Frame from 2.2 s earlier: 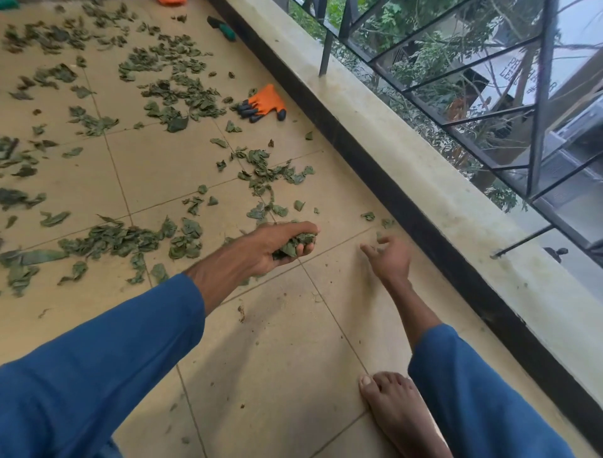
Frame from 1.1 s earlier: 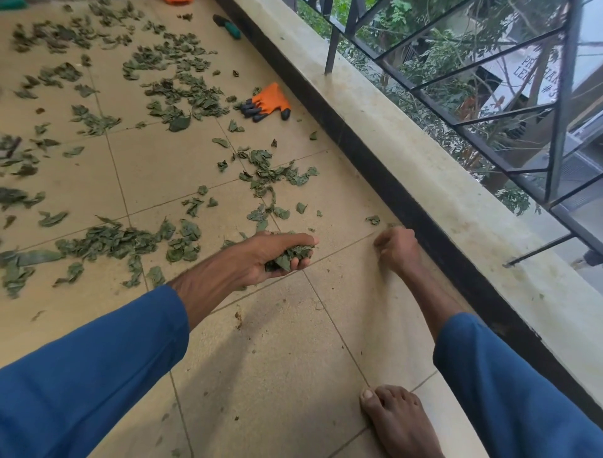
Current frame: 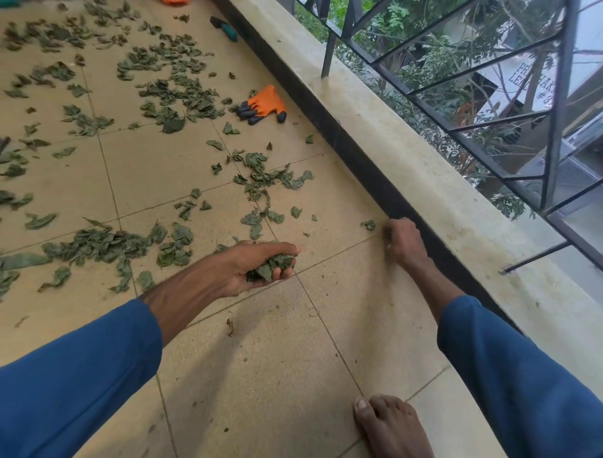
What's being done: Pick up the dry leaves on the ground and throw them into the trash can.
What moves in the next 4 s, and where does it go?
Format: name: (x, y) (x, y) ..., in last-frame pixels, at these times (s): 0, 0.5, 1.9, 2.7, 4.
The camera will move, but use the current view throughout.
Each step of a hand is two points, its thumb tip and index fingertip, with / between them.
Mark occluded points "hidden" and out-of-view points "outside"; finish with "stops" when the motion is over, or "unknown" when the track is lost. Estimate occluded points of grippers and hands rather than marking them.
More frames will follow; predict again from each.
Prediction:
handful of dry green leaves: (271, 267) (268, 264) (151, 220) (123, 250) (109, 265)
small bunch of dry green leaves: hidden hidden (219, 281) (221, 288) (199, 307)
left hand: (301, 252)/(298, 257) (299, 247)/(295, 253) (176, 193)/(180, 202) (153, 236)/(137, 227) (144, 252)/(119, 236)
right hand: (399, 243)/(391, 244) (373, 235)/(371, 227) (255, 297)/(250, 288) (241, 296)/(232, 287) (197, 305)/(195, 301)

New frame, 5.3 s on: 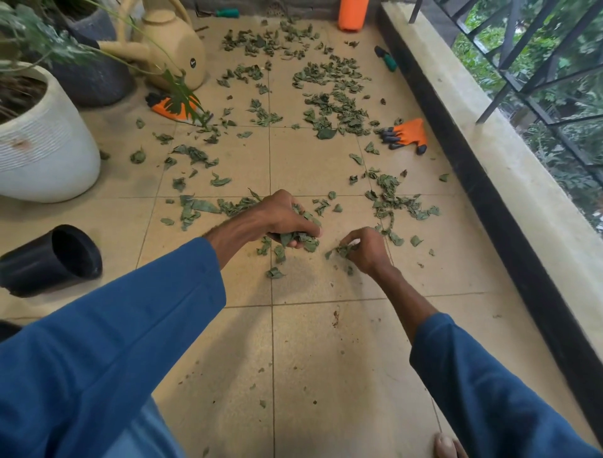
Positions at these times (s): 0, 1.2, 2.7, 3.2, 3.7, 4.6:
handful of dry green leaves: (292, 237) (293, 233) (242, 241) (249, 212) outside hidden
small bunch of dry green leaves: (343, 251) (322, 285) (269, 268) (285, 244) outside hidden
left hand: (323, 238)/(306, 220) (320, 236)/(304, 214) (261, 239)/(246, 223) (271, 201)/(258, 200) outside unknown
right hand: (350, 255)/(343, 248) (333, 287)/(327, 284) (273, 262)/(274, 261) (290, 255)/(281, 241) outside unknown

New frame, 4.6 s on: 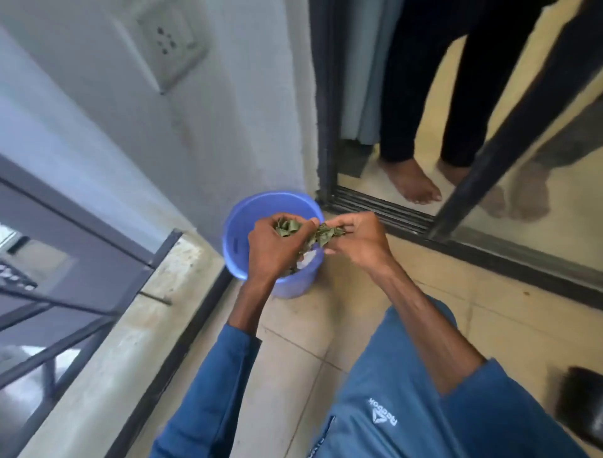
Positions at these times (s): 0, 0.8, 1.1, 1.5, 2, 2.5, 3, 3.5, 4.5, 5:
handful of dry green leaves: (287, 228) (283, 257) (283, 257) (283, 257) hidden hidden hidden hidden hidden hidden
left hand: (312, 221)/(306, 230) (276, 206)/(278, 231) (371, 198)/(372, 207) outside outside outside outside outside outside outside
right hand: (324, 247)/(325, 231) (315, 233)/(299, 222) (411, 229)/(396, 221) outside outside outside outside outside outside outside

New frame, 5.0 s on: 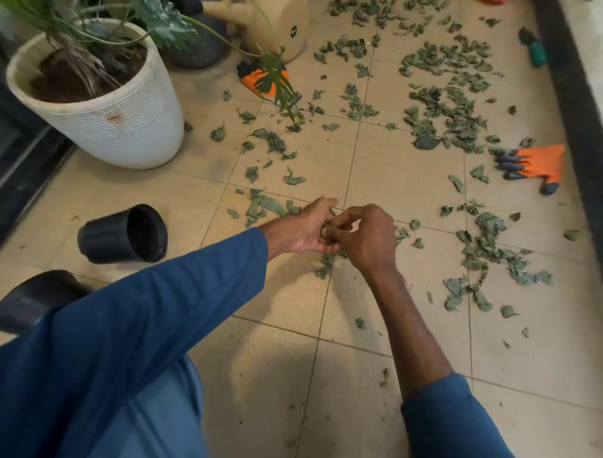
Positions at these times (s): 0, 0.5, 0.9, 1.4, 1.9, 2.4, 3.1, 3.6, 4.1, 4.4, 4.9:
fistful of crumpled green leaves: (329, 229) (290, 237) (282, 254) (324, 260) (343, 272) hidden hidden (365, 274) (387, 275) (394, 276) (390, 281)
left hand: (337, 208)/(349, 226) (301, 216)/(301, 234) (287, 225)/(295, 245) (324, 226)/(338, 244) (351, 243)/(360, 266) (380, 250)/(379, 269) (386, 251)/(377, 276) (379, 250)/(380, 268) (389, 249)/(395, 265) (407, 251)/(407, 269) (407, 257)/(403, 277)
right hand: (327, 227)/(333, 223) (318, 276)/(327, 259) (320, 260)/(318, 255) (325, 250)/(320, 252) (358, 331)/(354, 331) (375, 278)/(375, 268) (409, 287)/(413, 291) (394, 271)/(391, 276) (419, 276)/(410, 272) (451, 295)/(462, 297) (446, 309)/(451, 305)

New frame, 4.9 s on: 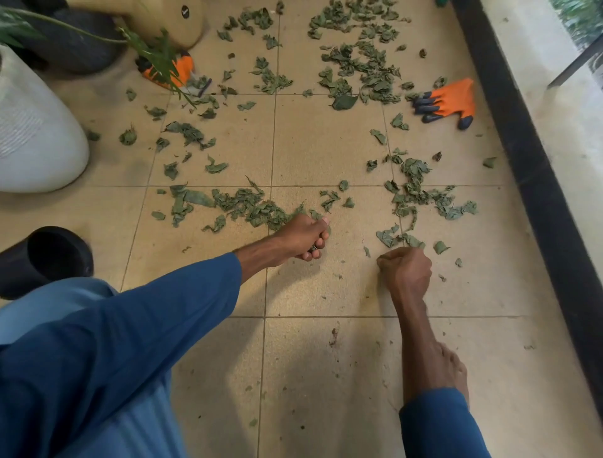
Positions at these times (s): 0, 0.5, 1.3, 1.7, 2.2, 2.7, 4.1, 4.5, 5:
fistful of crumpled green leaves: (316, 245) (309, 246) (319, 240) (318, 240) (307, 239) (312, 232) (313, 241) (319, 239) (307, 237)
small clump of dry leaves: (387, 237) (380, 241) (386, 254) (329, 224) hidden hidden hidden hidden hidden
left hand: (327, 218)/(326, 238) (320, 220)/(319, 239) (327, 219)/(330, 233) (321, 210)/(339, 231) (315, 214)/(325, 231) (320, 215)/(322, 226) (317, 226)/(323, 235) (326, 225)/(329, 235) (318, 222)/(318, 234)
right hand: (382, 259)/(386, 255) (378, 244)/(374, 242) (378, 263)/(377, 257) (329, 236)/(333, 225) (317, 236)/(312, 232) (409, 252)/(407, 248) (365, 226)/(359, 220) (431, 244)/(452, 245) (403, 245)/(403, 239)

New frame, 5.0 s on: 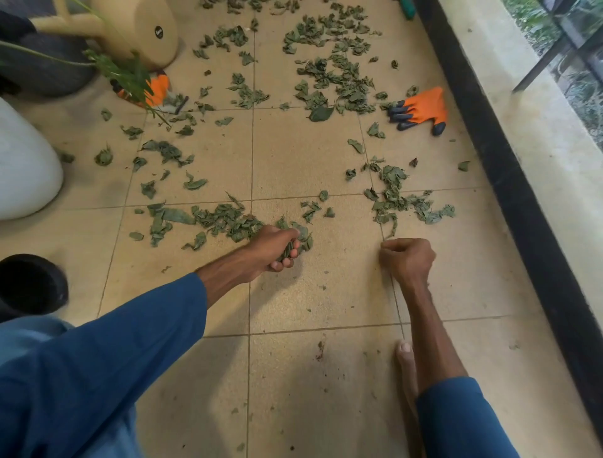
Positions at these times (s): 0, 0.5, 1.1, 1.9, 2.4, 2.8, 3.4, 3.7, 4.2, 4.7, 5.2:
fistful of crumpled green leaves: (286, 250) (266, 249) (218, 249) (206, 263) (224, 260) (217, 262) (211, 265) (209, 261) (212, 263) (206, 264) (210, 257)
left hand: (298, 234)/(297, 246) (276, 234)/(298, 222) (220, 235)/(228, 240) (216, 242)/(215, 257) (234, 240)/(233, 257) (228, 240)/(234, 251) (212, 236)/(230, 245) (214, 237)/(216, 251) (218, 238)/(225, 251) (204, 233)/(219, 243) (214, 234)/(218, 252)
right hand: (384, 252)/(384, 246) (274, 234)/(272, 225) (224, 236)/(221, 234) (301, 222)/(303, 214) (300, 251)/(296, 249) (247, 231)/(252, 222) (209, 251)/(207, 246) (277, 245)/(289, 237) (248, 244)/(248, 237) (204, 252)/(204, 237) (276, 234)/(277, 223)

